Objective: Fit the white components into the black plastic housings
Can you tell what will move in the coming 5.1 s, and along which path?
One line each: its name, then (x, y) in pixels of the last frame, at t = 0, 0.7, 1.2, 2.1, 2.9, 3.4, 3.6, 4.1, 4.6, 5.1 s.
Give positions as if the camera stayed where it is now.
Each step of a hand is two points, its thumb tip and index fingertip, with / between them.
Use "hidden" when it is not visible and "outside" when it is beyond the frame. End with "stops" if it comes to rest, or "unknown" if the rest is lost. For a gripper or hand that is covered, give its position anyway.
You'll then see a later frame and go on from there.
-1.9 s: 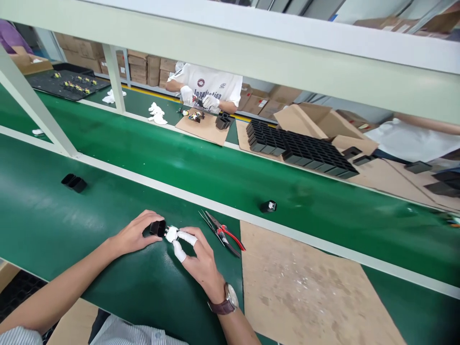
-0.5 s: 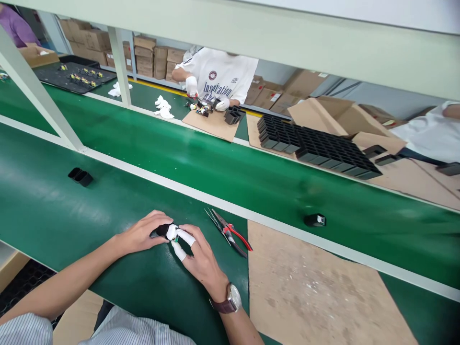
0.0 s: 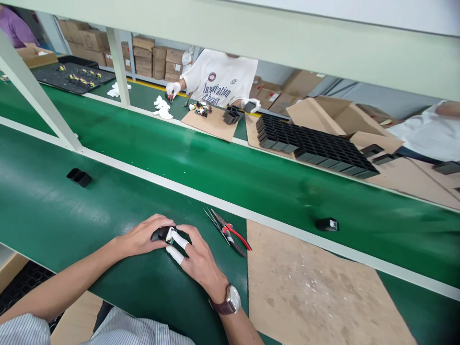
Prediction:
black plastic housing: (162, 234) (163, 237) (153, 242) (155, 240) (157, 242) (158, 241) (162, 241) (179, 239) (214, 232) (171, 161)
white component: (170, 234) (163, 236) (154, 241) (156, 238) (156, 241) (159, 239) (162, 239) (180, 237) (219, 237) (172, 160)
metal tweezers: (216, 225) (211, 219) (184, 239) (186, 238) (182, 238) (185, 239) (186, 239) (192, 225) (192, 223) (197, 218)
left hand: (166, 242)/(174, 223) (165, 238)/(168, 242) (165, 241)/(170, 225) (167, 243)/(169, 224) (169, 244)/(172, 226) (168, 242)/(172, 224) (168, 242)/(172, 224) (166, 243)/(174, 244) (161, 208)/(159, 207) (149, 155)/(145, 154)
right hand: (172, 246)/(170, 234) (209, 232)/(204, 220) (195, 244)/(182, 236) (199, 249)/(187, 250) (195, 251)/(185, 253) (198, 255)/(186, 255) (201, 250)/(189, 246) (200, 231)/(194, 222) (199, 233)/(195, 222) (210, 233)/(201, 226)

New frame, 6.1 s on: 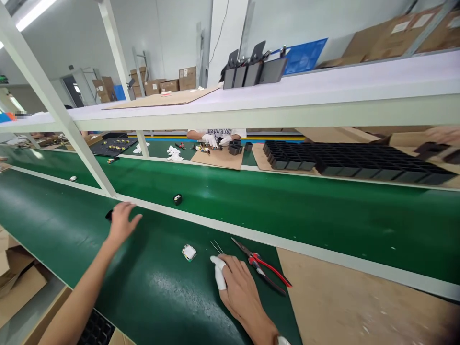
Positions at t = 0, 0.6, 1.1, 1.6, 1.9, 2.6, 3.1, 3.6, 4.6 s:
black plastic housing: (125, 221) (135, 225) (180, 254) (182, 258) (180, 259) (181, 263) (180, 265) (188, 261) (189, 263)
white component: (189, 252) (189, 251) (196, 260) (195, 258) (188, 260) (186, 262) (184, 261) (188, 259) (189, 261)
metal tweezers: (219, 250) (227, 263) (227, 263) (227, 263) (227, 263) (227, 263) (227, 263) (222, 258) (217, 261)
left hand: (141, 218)/(138, 210) (140, 224)/(135, 229) (191, 275)/(186, 245) (184, 269)/(188, 242) (183, 268)/(189, 241) (183, 272)/(191, 246) (184, 274)/(192, 247) (185, 267)/(188, 243) (188, 270)/(191, 250)
right hand: (222, 269)/(214, 264) (193, 261)/(192, 256) (199, 267)/(196, 251) (201, 267)/(196, 251) (197, 271)/(191, 251) (194, 274)/(186, 253) (188, 273)/(185, 261) (222, 261)/(217, 249) (222, 266)/(214, 252)

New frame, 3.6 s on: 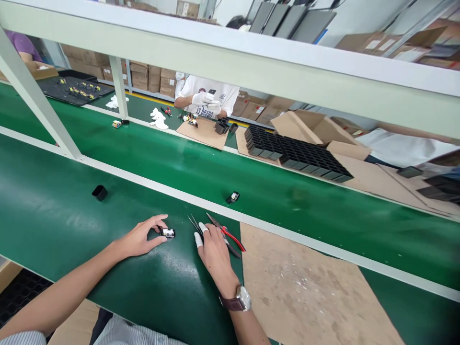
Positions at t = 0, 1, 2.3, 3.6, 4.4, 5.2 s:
metal tweezers: (197, 228) (192, 231) (184, 239) (180, 239) (184, 238) (192, 226)
left hand: (163, 238)/(169, 216) (166, 241)/(171, 223) (166, 242)/(171, 222) (166, 243)/(171, 223) (166, 243)/(171, 222) (166, 244)/(174, 242)
right hand: (198, 232)/(195, 221) (199, 236)/(193, 225) (194, 246)/(186, 248) (188, 242)/(182, 247) (198, 246)/(187, 245) (198, 233)/(195, 224)

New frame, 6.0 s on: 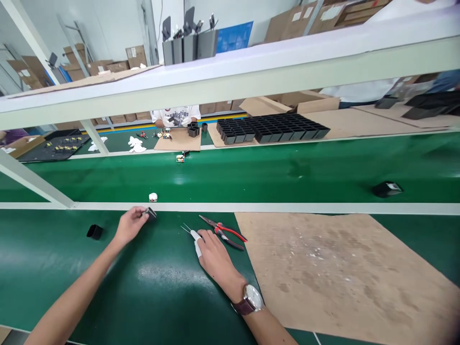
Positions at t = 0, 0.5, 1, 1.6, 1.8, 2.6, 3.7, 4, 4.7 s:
black plastic housing: (150, 214) (151, 201) (152, 193) (148, 186) (151, 188) (188, 200) stops
white component: (152, 212) hidden hidden (148, 184) (151, 187) (191, 198) stops
black plastic housing: (95, 232) (95, 232) (95, 232) (95, 232) (95, 232) (95, 232) (156, 248) (157, 250) (157, 254)
white component: (153, 197) (153, 197) (153, 197) (153, 197) (153, 197) (197, 229) (129, 249) (131, 245) (124, 243)
metal tweezers: (190, 231) (195, 229) (195, 229) (195, 230) (196, 228) (200, 229) (203, 240) stops
left hand: (147, 214)/(145, 211) (150, 195)/(146, 188) (155, 191)/(153, 186) (147, 187)/(146, 189) (149, 187)/(148, 190) (187, 230)/(188, 213) (162, 259)/(161, 238) (162, 263)/(159, 236) (163, 266)/(162, 243)
right hand: (203, 244)/(193, 237) (208, 242)/(197, 235) (210, 244)/(198, 237) (210, 244)/(198, 235) (209, 243)/(197, 234) (211, 243)/(201, 234) (180, 257)/(165, 245) (179, 258)/(167, 246) (179, 252)/(174, 237)

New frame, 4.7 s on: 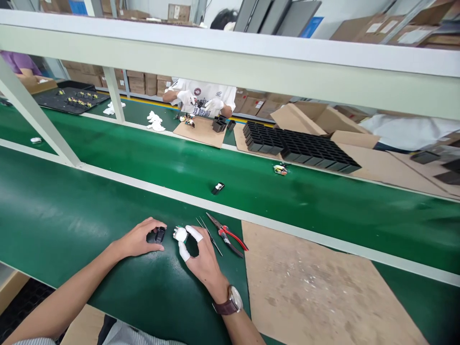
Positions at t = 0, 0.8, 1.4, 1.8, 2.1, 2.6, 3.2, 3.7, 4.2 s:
black plastic housing: (157, 235) (160, 239) (161, 240) (161, 243) (159, 242) (167, 237) stops
white component: (180, 234) (172, 242) (172, 242) (169, 240) (164, 238) stops
metal tweezers: (209, 236) (209, 236) (209, 236) (209, 236) (209, 236) (193, 235) (178, 239) (177, 238) (200, 243)
left hand: (163, 248)/(167, 227) (165, 247)/(174, 229) (167, 248)/(175, 231) (169, 253)/(177, 234) (166, 248)/(175, 234) (165, 242)/(169, 228) (165, 242)/(169, 226) (165, 243)/(171, 240) (165, 245)/(166, 232)
right hand: (185, 241)/(185, 227) (176, 248)/(169, 238) (174, 248)/(168, 240) (171, 252)/(170, 242) (165, 253)/(166, 244) (198, 239)/(190, 232) (191, 251)/(181, 251) (188, 245)/(181, 248) (179, 246)/(172, 236)

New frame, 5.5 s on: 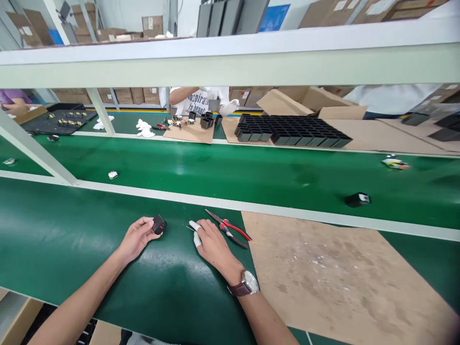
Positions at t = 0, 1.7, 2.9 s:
black plastic housing: (158, 224) (166, 192) (166, 192)
white component: (113, 174) (135, 197) (108, 228)
metal tweezers: (194, 228) (205, 234) (205, 234)
left hand: (155, 223)/(156, 225) (138, 201)/(134, 188) outside
right hand: (201, 235)/(190, 227) (189, 243)/(175, 237) (150, 277)/(152, 282)

